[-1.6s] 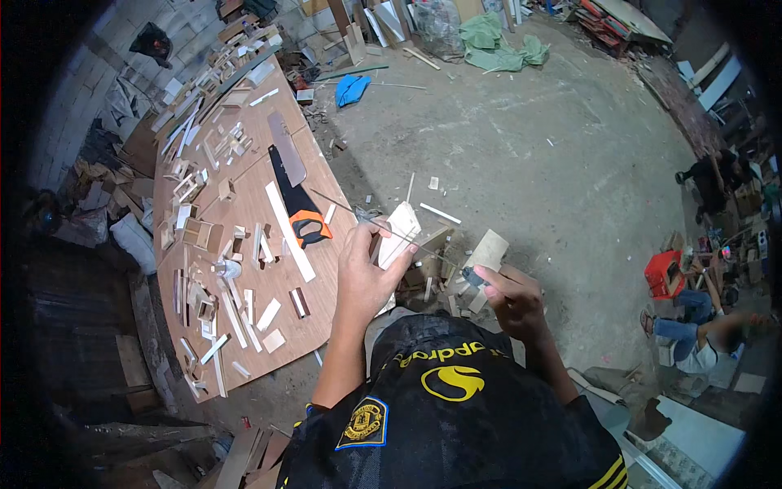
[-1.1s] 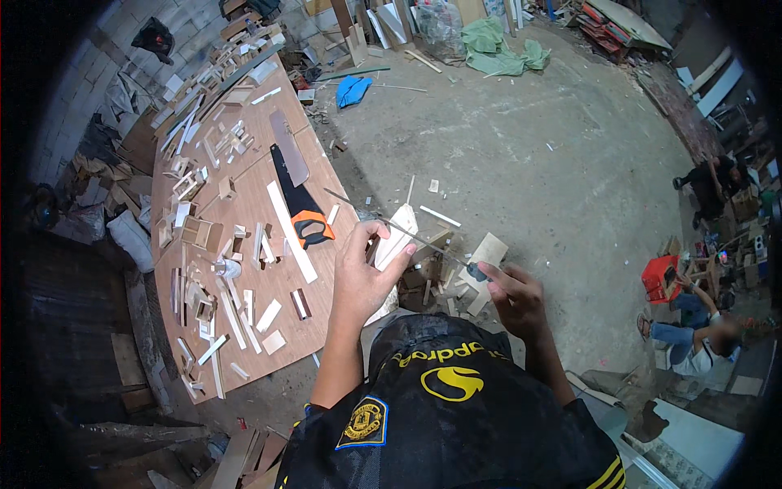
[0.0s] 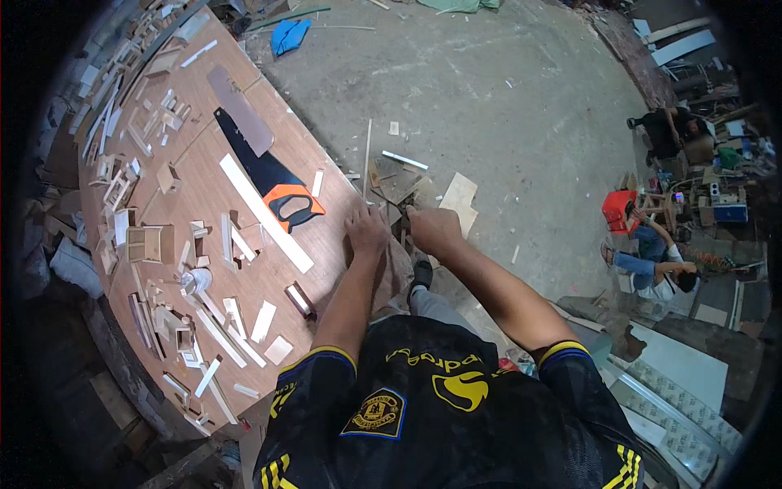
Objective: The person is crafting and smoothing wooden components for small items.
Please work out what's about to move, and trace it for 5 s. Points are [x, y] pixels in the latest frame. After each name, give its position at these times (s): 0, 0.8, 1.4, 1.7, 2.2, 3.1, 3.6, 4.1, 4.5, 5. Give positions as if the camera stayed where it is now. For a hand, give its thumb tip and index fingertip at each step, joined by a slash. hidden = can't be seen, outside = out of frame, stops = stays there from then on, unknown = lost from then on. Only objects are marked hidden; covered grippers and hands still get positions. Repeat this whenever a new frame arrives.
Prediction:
hacksaw blade with dark handle: [404, 216] [391, 220] [384, 203] [381, 200] [383, 204] [383, 205] [384, 201] [382, 203] [387, 204] [378, 203]
right hand: [416, 221]/[416, 218] [397, 215]/[402, 216] [393, 217]/[399, 219] [394, 211]/[400, 215] [393, 211]/[398, 212] [394, 213]/[399, 216] [395, 208]/[399, 214] [396, 204]/[401, 206] [402, 208]/[405, 211] [388, 211]/[394, 215]

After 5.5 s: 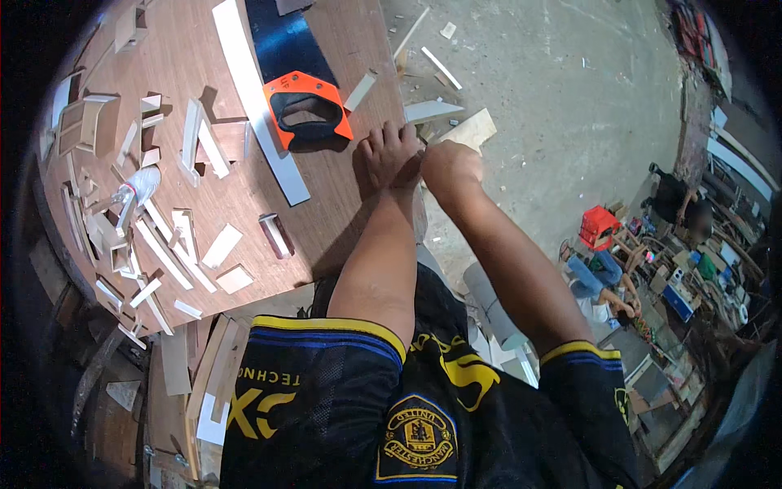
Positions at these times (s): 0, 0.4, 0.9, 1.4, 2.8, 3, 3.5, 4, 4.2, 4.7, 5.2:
small pale wooden block: hidden hidden [419, 135] hidden [421, 158] [420, 151] hidden hidden hidden [424, 153] [404, 137]
right hand: [434, 165]/[438, 165] [436, 156]/[439, 159] [436, 157]/[438, 160] [439, 161]/[440, 162] [440, 168]/[443, 169] [436, 171]/[438, 171] [435, 167]/[435, 168] [440, 171]/[442, 175] [433, 166]/[436, 168] [429, 172]/[431, 172] [482, 226]/[469, 223]

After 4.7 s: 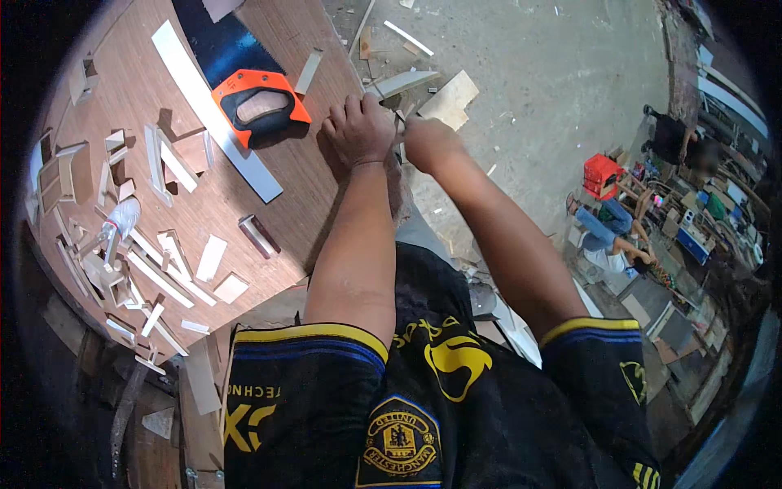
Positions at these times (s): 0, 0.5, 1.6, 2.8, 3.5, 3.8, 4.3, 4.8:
small pale wooden block: [398, 123] [374, 112] hidden [394, 135] hidden hidden hidden hidden
left hand: [373, 110]/[365, 107] [361, 112]/[356, 109] [354, 111]/[349, 107] [370, 108]/[363, 111] [366, 107]/[360, 110] [370, 108]/[363, 110] [376, 110]/[366, 109] [369, 106]/[362, 107]
right hand: [406, 142]/[410, 143] [475, 191]/[462, 190] [388, 139]/[391, 139] [410, 141]/[410, 139] [407, 133]/[411, 139] [402, 132]/[406, 131] [406, 122]/[411, 121] [399, 123]/[403, 126]

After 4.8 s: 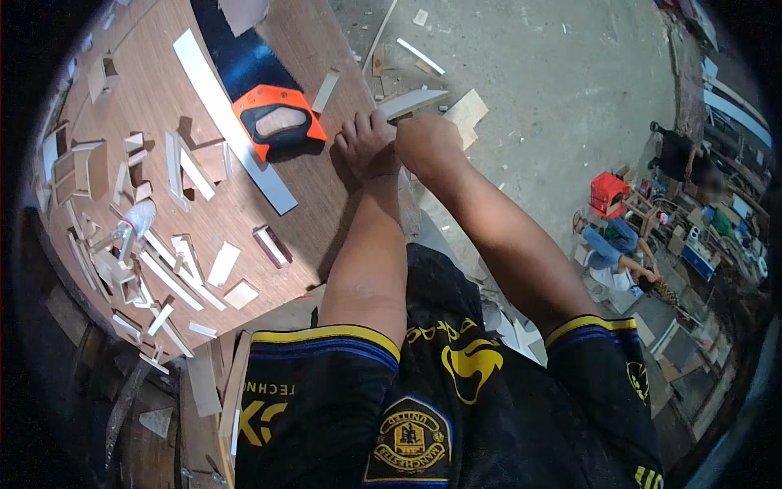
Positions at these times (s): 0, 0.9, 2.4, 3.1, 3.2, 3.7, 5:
small pale wooden block: hidden hidden [395, 160] [403, 134] [394, 157] [401, 133] [392, 138]
left hand: [382, 123]/[375, 124] [365, 124]/[357, 128] [364, 133]/[353, 137] [370, 126]/[359, 129] [366, 129]/[355, 133] [370, 128]/[360, 132] [365, 129]/[353, 131]
right hand: [411, 142]/[414, 144] [405, 164]/[408, 167] [411, 169]/[413, 172] [412, 154]/[415, 160] [413, 163]/[418, 167] [415, 160]/[418, 166] [410, 164]/[411, 158]

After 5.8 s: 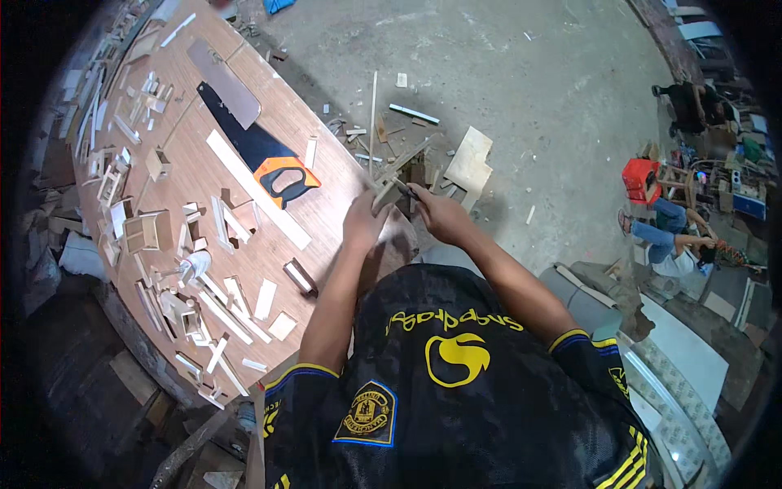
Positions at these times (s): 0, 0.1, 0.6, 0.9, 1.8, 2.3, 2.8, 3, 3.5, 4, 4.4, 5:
small pale wooden block: [387, 196] [395, 199] [480, 237] [507, 260] [512, 263] [465, 240] [411, 209] [400, 206] [393, 198] [393, 197] [393, 196] [399, 200]
hacksaw blade with dark handle: [402, 187] [410, 191] [450, 197] [470, 215] [566, 275] [498, 240] [424, 206] [404, 198] [393, 189] stops
left hand: [388, 200]/[375, 188] [395, 212]/[386, 202] [464, 252]/[466, 242] [487, 277]/[502, 266] [515, 271]/[504, 261] [462, 246]/[445, 245] [399, 201]/[391, 202] [386, 187]/[376, 183] [371, 174]/[358, 166] stops
right hand: [420, 204]/[413, 184] [435, 217]/[426, 190] [514, 258]/[501, 235] [532, 271]/[526, 246] [577, 293]/[575, 274] [517, 256]/[506, 239] [432, 217]/[425, 205] [413, 209]/[409, 197] [403, 198]/[397, 189] [399, 197]/[402, 199] stops

